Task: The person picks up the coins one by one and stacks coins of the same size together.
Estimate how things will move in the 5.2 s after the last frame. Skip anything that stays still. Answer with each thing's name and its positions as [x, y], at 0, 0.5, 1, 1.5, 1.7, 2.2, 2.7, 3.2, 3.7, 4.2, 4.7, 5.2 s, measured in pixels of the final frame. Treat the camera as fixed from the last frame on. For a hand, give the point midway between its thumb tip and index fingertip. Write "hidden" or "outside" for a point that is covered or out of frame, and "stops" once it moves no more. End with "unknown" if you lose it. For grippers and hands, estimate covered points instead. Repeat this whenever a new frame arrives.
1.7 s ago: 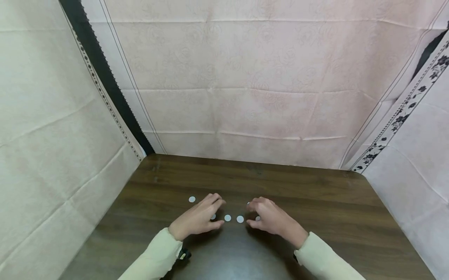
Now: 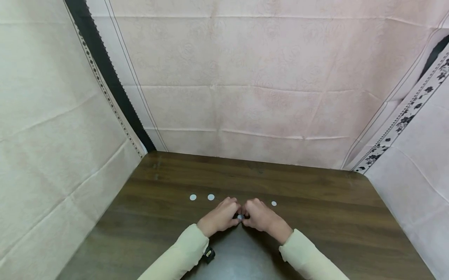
large silver coin: [240, 217] [240, 218] [239, 221] [237, 229] [234, 232] [232, 234] [230, 235] stops
left hand: [238, 220] [237, 221] [237, 224] [236, 234] [233, 237] [227, 238] stops
right hand: [244, 221] [243, 222] [246, 226] [243, 235] [240, 238] [234, 240] [231, 240] [242, 225] [255, 219] [259, 221] [260, 222] [261, 219]

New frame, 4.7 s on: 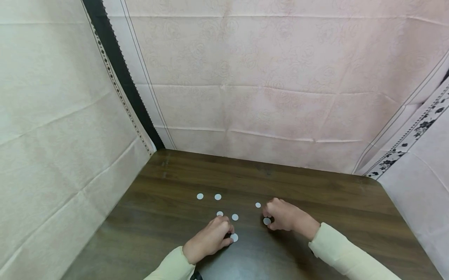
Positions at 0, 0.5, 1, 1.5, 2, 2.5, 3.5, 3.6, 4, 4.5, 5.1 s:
large silver coin: [267, 222] [267, 221] [267, 221] [266, 222] [265, 223] [261, 224] [251, 228] [250, 229] [244, 232] [238, 236] [236, 236]
right hand: [268, 225] [269, 221] [269, 221] [269, 225] [268, 225] [261, 225] [250, 230] [249, 231] [244, 234] [239, 238] [235, 239]

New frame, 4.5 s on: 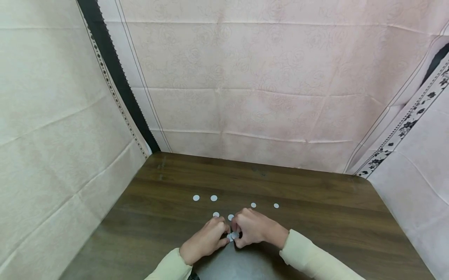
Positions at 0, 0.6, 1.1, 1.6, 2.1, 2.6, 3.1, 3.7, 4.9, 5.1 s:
left hand: [228, 239] [226, 240] [226, 240] [226, 241] [226, 242] [226, 242] [226, 241] [213, 223] [215, 216] [215, 216]

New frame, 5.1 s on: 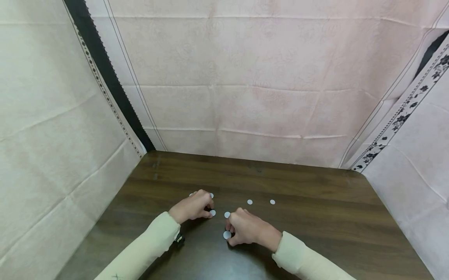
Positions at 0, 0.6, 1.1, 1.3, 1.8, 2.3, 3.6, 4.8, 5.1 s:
medium silver coin: [213, 213] [213, 213] [214, 213] [213, 214] [209, 219] [206, 224] [206, 234] stops
left hand: [211, 214] [211, 215] [210, 215] [210, 216] [206, 219] [201, 226] [203, 235] stops
right hand: [227, 237] [227, 237] [227, 237] [227, 237] [226, 238] [226, 237] [228, 235] [227, 216] [227, 217]

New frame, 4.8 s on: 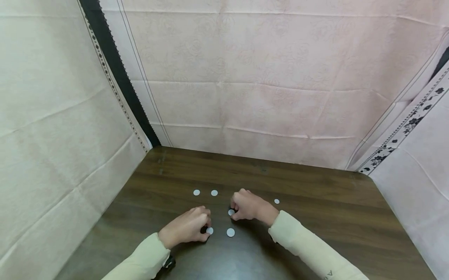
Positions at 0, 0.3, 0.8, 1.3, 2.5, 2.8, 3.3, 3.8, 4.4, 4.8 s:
medium silver coin: [231, 212] [231, 212] [231, 212] [230, 212] [231, 213] [229, 214] [224, 221] [218, 227] [214, 229] [212, 230]
right hand: [231, 213] [231, 215] [233, 214] [233, 216] [231, 216] [230, 217] [226, 223] [221, 228] [218, 231] [216, 232]

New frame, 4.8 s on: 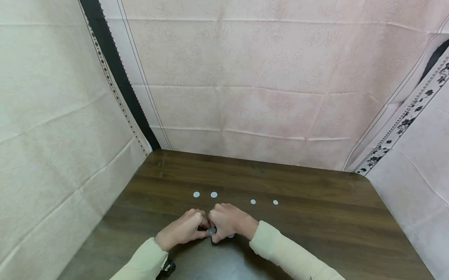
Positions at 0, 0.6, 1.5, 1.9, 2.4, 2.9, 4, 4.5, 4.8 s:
left hand: [209, 233] [208, 233] [207, 232] [207, 233] [204, 232] [197, 210] [196, 196] stops

